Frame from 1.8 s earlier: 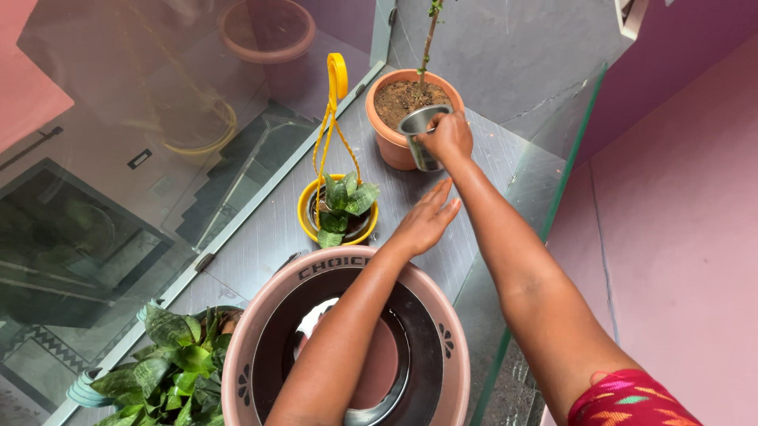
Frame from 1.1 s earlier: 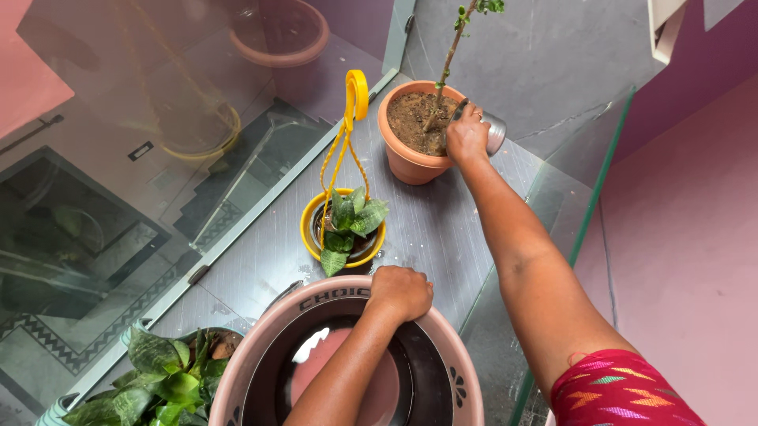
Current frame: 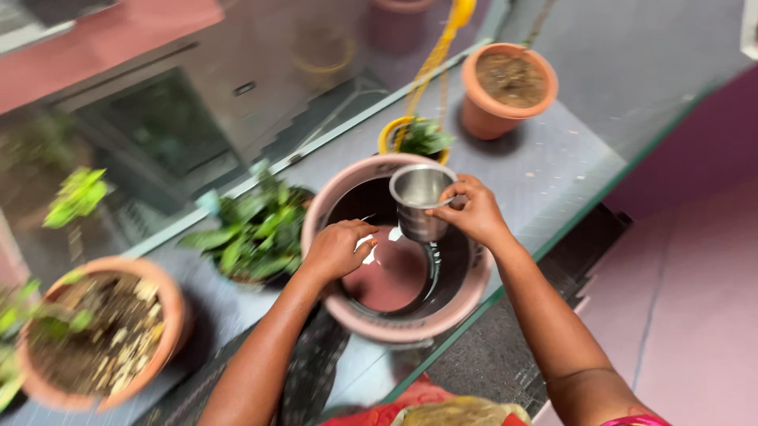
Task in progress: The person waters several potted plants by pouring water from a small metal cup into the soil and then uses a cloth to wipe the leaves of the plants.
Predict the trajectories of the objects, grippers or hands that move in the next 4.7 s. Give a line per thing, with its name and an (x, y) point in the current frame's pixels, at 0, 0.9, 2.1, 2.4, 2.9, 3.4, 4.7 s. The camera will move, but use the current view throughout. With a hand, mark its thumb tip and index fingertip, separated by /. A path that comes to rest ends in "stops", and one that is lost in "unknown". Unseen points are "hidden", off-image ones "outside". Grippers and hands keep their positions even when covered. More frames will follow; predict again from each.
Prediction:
small steel cup: (423, 201) (390, 264) stops
pale yellow cloth: hidden outside (199, 360) (211, 312) (231, 221) (241, 232) (255, 256)
left hand: (372, 242)/(375, 230) outside (156, 401)/(143, 383) (161, 388)/(153, 378) (225, 253)/(222, 253) (207, 241)/(230, 240) (233, 254)/(251, 255)
right hand: (433, 213)/(444, 202) (239, 359)/(235, 345) (178, 368)/(175, 357) (185, 318)/(189, 320) (233, 222)/(222, 209) (245, 234)/(241, 233) (261, 260)/(250, 254)

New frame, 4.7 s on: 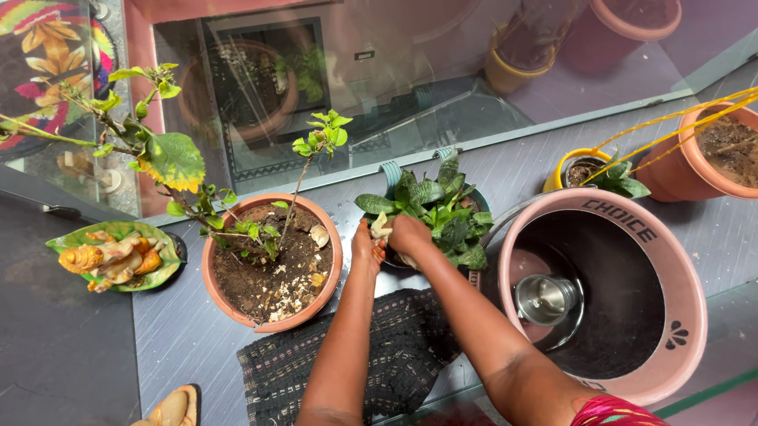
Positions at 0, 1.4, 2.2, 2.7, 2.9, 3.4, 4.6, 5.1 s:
pale yellow cloth: (384, 230) (418, 204) (412, 245) (440, 308) (448, 316) (475, 342) (678, 251) (496, 213)
black bucket with pink rim: (598, 296) (598, 296) (598, 296) (576, 269) (581, 273) (589, 276) (594, 272) (609, 275)
left hand: (362, 219)/(378, 226) (369, 232)/(384, 238) (395, 223)/(381, 222) (502, 256)/(490, 241) (503, 259)/(493, 244) (503, 259)/(501, 243) (514, 271)/(501, 252) (413, 257)/(412, 260)
right hand: (394, 238)/(384, 228) (431, 213)/(425, 202) (435, 255)/(428, 250) (448, 291)/(442, 279) (457, 301)/(449, 286) (502, 357)/(495, 338) (663, 253)/(681, 255) (515, 227)/(511, 205)

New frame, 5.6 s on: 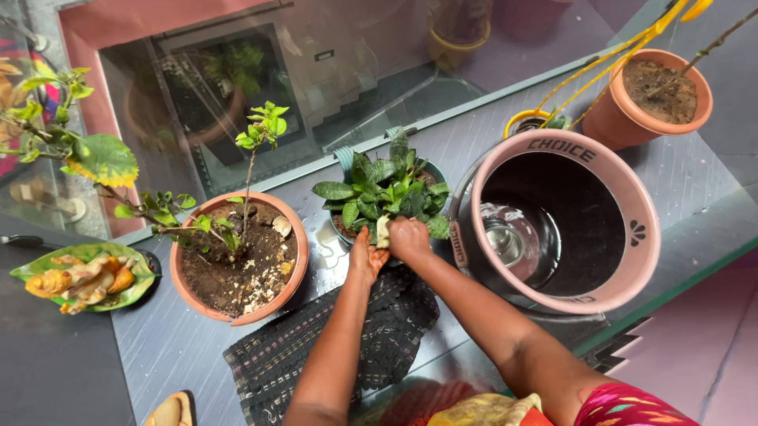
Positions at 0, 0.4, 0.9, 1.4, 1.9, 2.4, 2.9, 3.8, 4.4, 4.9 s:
pale yellow cloth: (384, 232) (391, 201) (380, 191) (352, 180) (369, 197) (376, 153) (322, 193) (384, 171) (383, 194) (387, 221)
left hand: (364, 227)/(377, 230) (348, 230)/(372, 235) (345, 222)/(363, 227) (350, 214)/(370, 219) (337, 216)/(368, 214) (352, 218)/(352, 221) (305, 203)/(314, 197) (327, 228)/(335, 227) (367, 235)/(372, 236) (378, 235)/(376, 235)
right hand: (395, 237)/(393, 232) (402, 210)/(396, 204) (396, 201)/(387, 194) (362, 183)/(363, 182) (387, 200)/(382, 193) (394, 156)/(387, 149) (327, 201)/(328, 196) (393, 184)/(390, 175) (396, 193)/(398, 187) (401, 229)/(398, 224)

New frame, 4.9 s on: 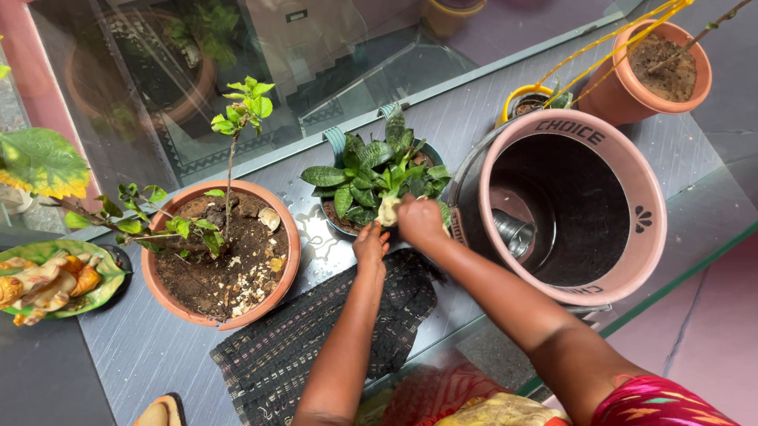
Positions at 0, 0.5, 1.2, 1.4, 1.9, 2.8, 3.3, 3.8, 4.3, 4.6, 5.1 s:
pale yellow cloth: (388, 211) (402, 220) (407, 183) (401, 185) (414, 158) (414, 187) (434, 220) (389, 219) (412, 186) (392, 146) (387, 105)
left hand: (377, 224)/(374, 223) (377, 224)/(390, 230) (379, 220)/(399, 224) (378, 222)/(399, 225) (375, 222)/(397, 226) (373, 221)/(394, 223) (392, 224)/(407, 230) (384, 227)/(402, 223) (382, 223)/(400, 226) (381, 226)/(402, 227) (376, 232)/(395, 233)
right hand: (405, 219)/(401, 214) (418, 225)/(413, 219) (422, 191)/(415, 185) (419, 197)/(412, 187) (429, 173)/(429, 158) (429, 191)/(431, 188) (442, 233)/(446, 230) (407, 228)/(402, 220) (424, 174)/(427, 175) (412, 138)/(405, 134) (401, 116)/(404, 97)

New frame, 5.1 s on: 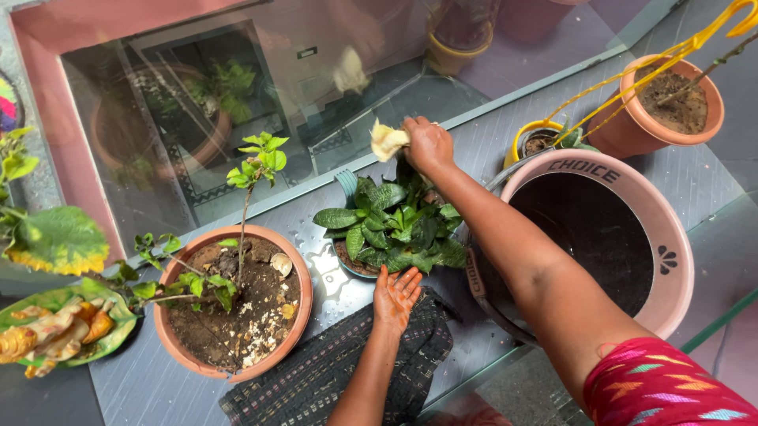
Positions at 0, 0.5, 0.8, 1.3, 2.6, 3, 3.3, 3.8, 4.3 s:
pale yellow cloth: (388, 141) (368, 137) (399, 166) (391, 196) (427, 193) (465, 214) (489, 238) (670, 185) (655, 208)
left hand: (381, 267)/(401, 265) (383, 268)/(404, 267) (385, 269)/(405, 266) (390, 270)/(410, 266) (409, 266)/(426, 261) (449, 260)/(458, 257) (471, 265)/(476, 261) (484, 276)/(486, 272) (513, 270)/(499, 280)
right hand: (403, 151)/(405, 132) (374, 148)/(384, 131) (411, 174)/(414, 156) (393, 187)/(389, 181) (445, 187)/(445, 187) (481, 223)/(475, 206) (502, 239)/(496, 219) (680, 173)/(681, 169) (658, 190)/(659, 186)

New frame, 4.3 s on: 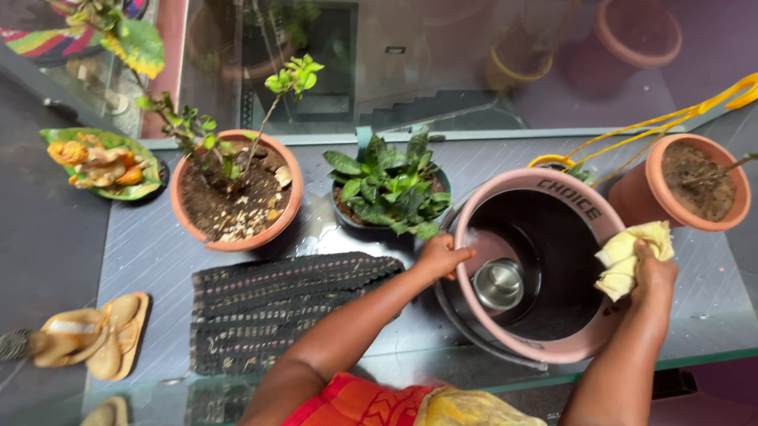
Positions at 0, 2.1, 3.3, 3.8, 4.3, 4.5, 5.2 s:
pale yellow cloth: (630, 254) (620, 237) (399, 172) (361, 198) (333, 194) (345, 160) (398, 157)
black bucket with pink rim: (542, 266) (572, 262) stops
left hand: (474, 251)/(459, 257) (362, 273)/(351, 269) (226, 256)/(210, 254) (277, 270)/(269, 255) (366, 238)/(362, 226) (380, 241)/(369, 225) (386, 242)/(373, 225)
right hand: (637, 237)/(642, 236) (615, 224)/(618, 207) (407, 169)/(404, 154) (364, 195)/(368, 192) (344, 191)/(339, 183) (351, 167)/(348, 159) (411, 155)/(403, 148)

